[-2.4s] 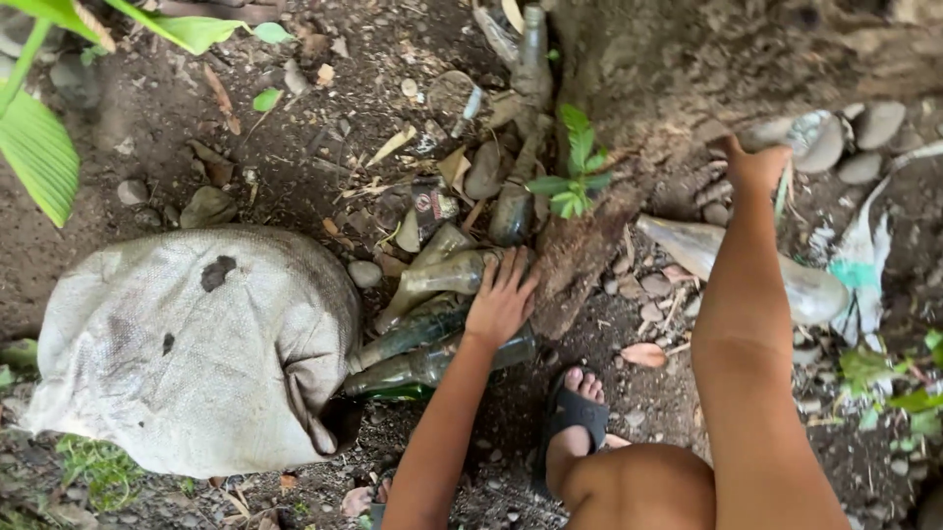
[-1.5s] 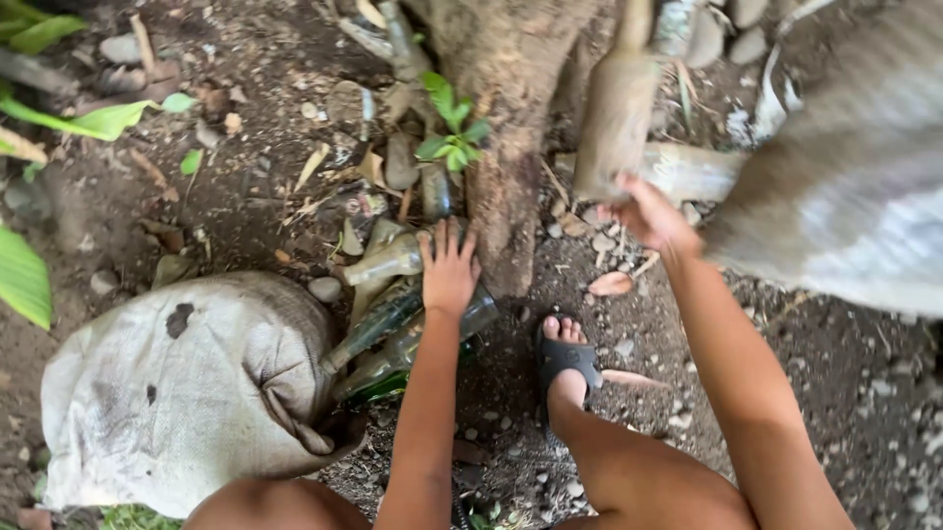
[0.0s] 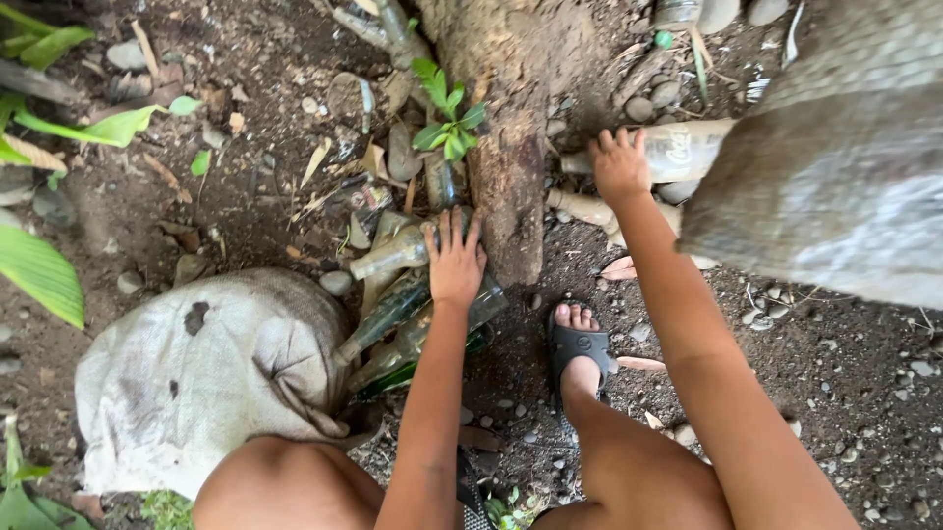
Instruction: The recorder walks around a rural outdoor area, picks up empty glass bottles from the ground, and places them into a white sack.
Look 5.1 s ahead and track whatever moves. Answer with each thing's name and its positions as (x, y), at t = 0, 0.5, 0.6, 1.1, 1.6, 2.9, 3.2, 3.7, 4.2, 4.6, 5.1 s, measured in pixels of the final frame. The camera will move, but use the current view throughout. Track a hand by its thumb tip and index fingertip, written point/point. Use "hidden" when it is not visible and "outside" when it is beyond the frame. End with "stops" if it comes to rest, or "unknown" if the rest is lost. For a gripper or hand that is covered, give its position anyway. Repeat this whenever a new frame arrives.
mud-coated glass bottle: (607, 213) (607, 213) (607, 213) (589, 263) (589, 286) (493, 360) (471, 385) (400, 374) hidden hidden hidden
large Coca-Cola glass bottle: (678, 150) (674, 166) (666, 167) (643, 156) (637, 161) (624, 157) (622, 149) (614, 175) (475, 356) outside hidden
clear glass bottle with red label: (418, 339) (418, 339) (418, 339) (418, 339) (427, 298) (462, 305) (469, 299) (459, 319) outside outside outside
left hand: (479, 247)/(474, 213) (474, 239)/(468, 202) (475, 241)/(467, 202) (417, 284)/(403, 268) (367, 351)/(351, 336) (484, 330)/(449, 303) (493, 323)/(473, 300) (471, 350)/(446, 323) outside outside unknown
right hand: (600, 166)/(592, 142) (580, 206)/(575, 191) (566, 221)/(564, 198) (540, 233)/(541, 223) (541, 242)/(549, 236) (626, 196)/(641, 181) (607, 181)/(627, 167) (626, 177)/(656, 163) (409, 497)/(434, 447) unknown

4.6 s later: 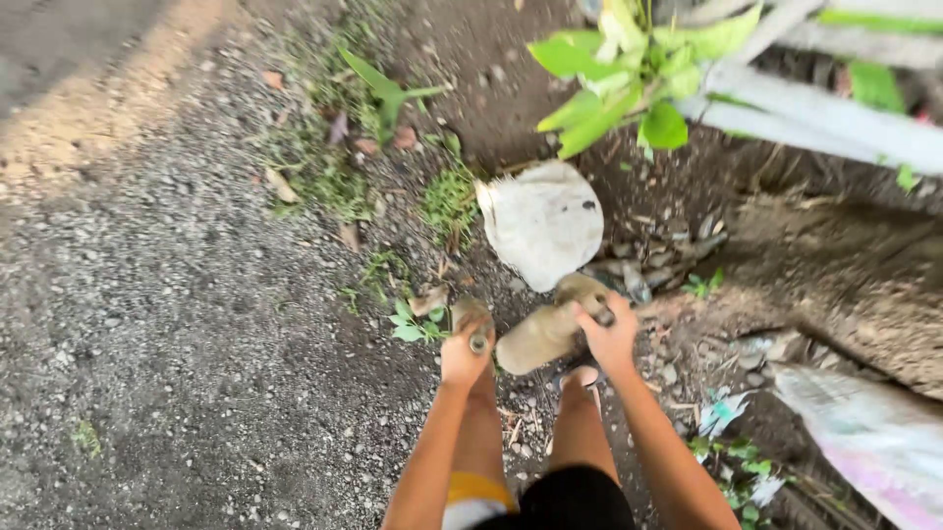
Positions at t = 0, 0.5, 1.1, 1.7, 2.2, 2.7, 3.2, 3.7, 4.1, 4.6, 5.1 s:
mud-coated glass bottle: (544, 336) (409, 192) outside outside outside outside outside outside outside outside outside
large Coca-Cola glass bottle: (584, 293) (483, 129) outside outside outside outside outside outside outside outside outside
clear glass bottle with red label: (473, 327) (218, 198) outside outside hidden hidden hidden hidden outside outside outside
left hand: (493, 331)/(487, 318) (350, 205)/(341, 197) outside outside outside outside outside outside outside outside outside
right hand: (577, 307)/(599, 302) (443, 125)/(457, 110) outside outside outside outside outside outside outside outside outside

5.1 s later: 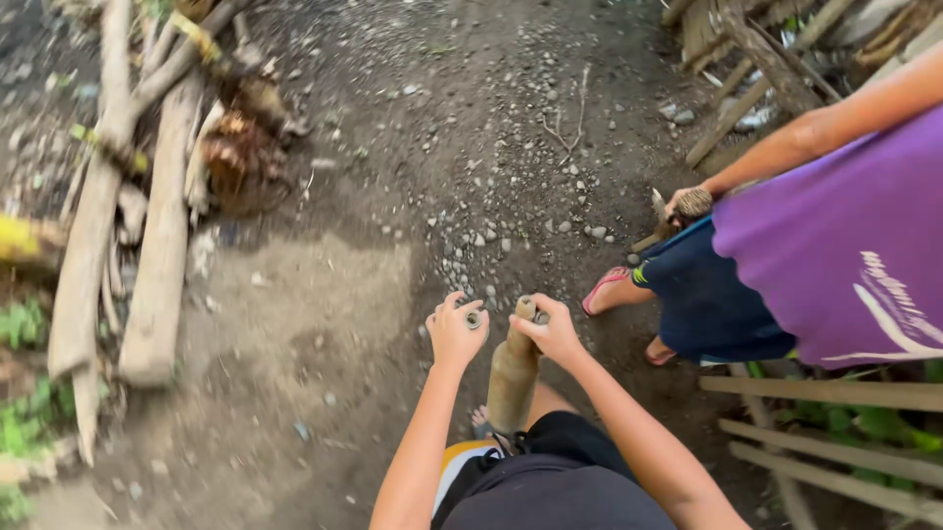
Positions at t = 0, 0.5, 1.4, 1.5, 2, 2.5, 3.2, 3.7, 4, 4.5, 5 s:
mud-coated glass bottle: (513, 377) (480, 150) outside outside outside outside outside outside outside outside outside
large Coca-Cola glass bottle: (539, 321) (515, 112) outside outside outside outside outside outside outside outside outside
clear glass bottle with red label: (473, 319) (461, 122) outside outside outside outside outside outside outside outside outside
left hand: (485, 318)/(479, 306) (473, 118)/(469, 112) outside outside outside outside outside outside outside outside outside
right hand: (514, 319)/(521, 309) (495, 104)/(502, 106) outside outside outside outside outside outside outside outside outside

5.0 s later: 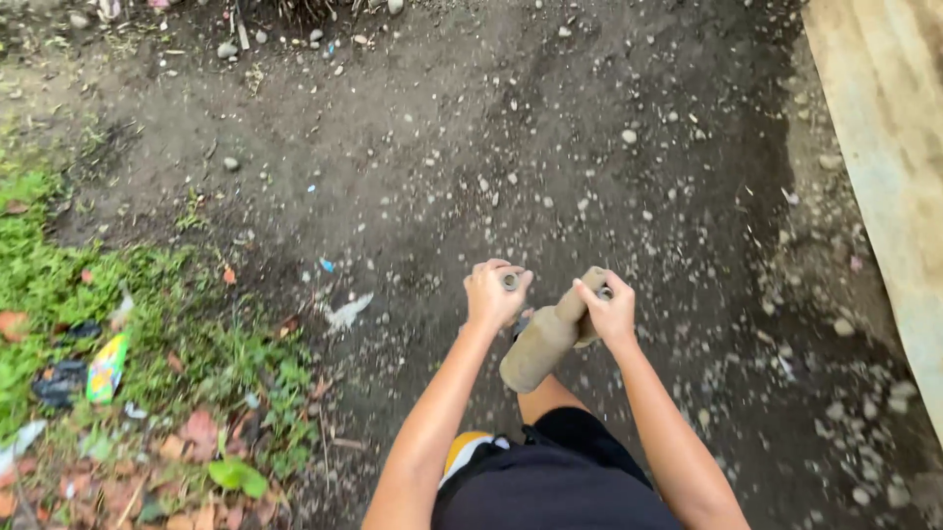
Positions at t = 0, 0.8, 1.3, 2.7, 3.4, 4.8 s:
mud-coated glass bottle: (542, 343) outside outside outside outside outside
large Coca-Cola glass bottle: (592, 318) outside outside outside outside outside
clear glass bottle with red label: (510, 281) outside outside outside outside outside
left hand: (530, 277)/(522, 273) outside outside outside outside outside
right hand: (578, 282)/(588, 282) outside outside outside outside outside

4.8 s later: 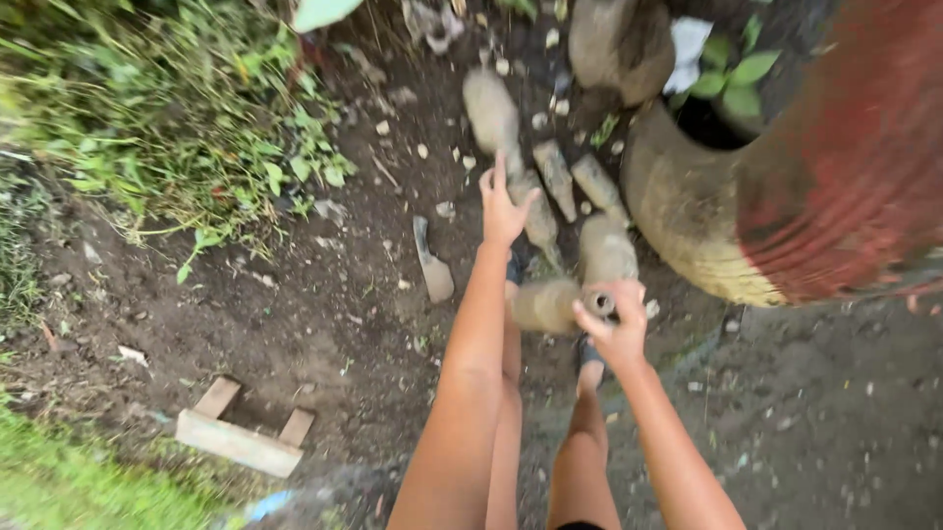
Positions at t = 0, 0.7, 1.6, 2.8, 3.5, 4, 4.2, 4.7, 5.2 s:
mud-coated glass bottle: (551, 306) (450, 210) (439, 197) (552, 149) (552, 149) hidden hidden hidden hidden
large Coca-Cola glass bottle: (607, 256) (494, 158) (480, 158) (480, 158) (480, 158) hidden hidden hidden hidden
clear glass bottle with red label: (492, 115) (544, 106) (544, 106) (544, 106) hidden hidden hidden hidden hidden
left hand: (537, 191)/(498, 151) (424, 208)/(468, 213) (440, 210)/(410, 222) (530, 292)/(516, 277) (671, 481)/(663, 457) outside outside outside outside
right hand: (575, 306)/(590, 291) (436, 200)/(446, 179) (478, 255)/(490, 243) (558, 337)/(566, 312) outside outside outside outside outside

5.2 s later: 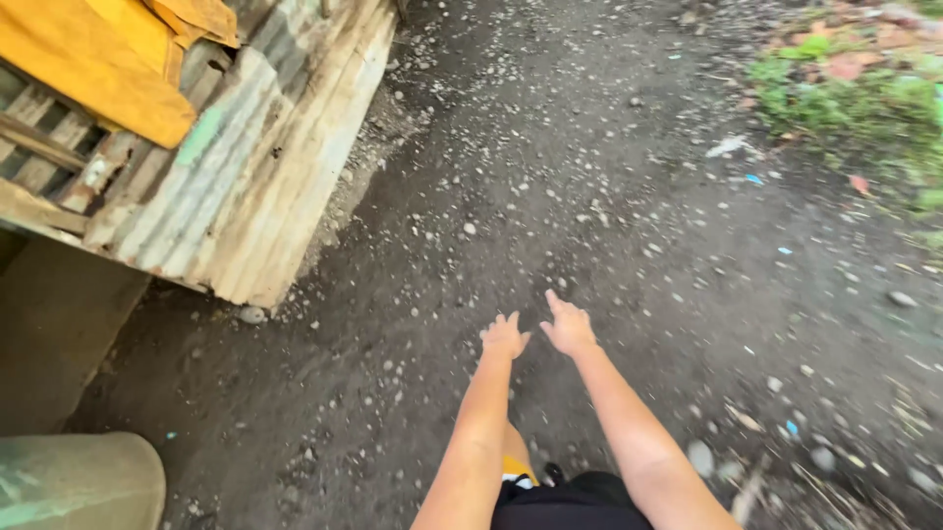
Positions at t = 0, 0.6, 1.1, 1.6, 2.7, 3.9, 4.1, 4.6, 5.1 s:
left hand: (531, 336)/(515, 312) (502, 155)/(502, 135) (522, 69)/(520, 55) outside outside outside outside outside outside
right hand: (542, 326)/(550, 290) (555, 142)/(563, 113) (538, 32)/(543, 10) outside outside outside outside outside outside

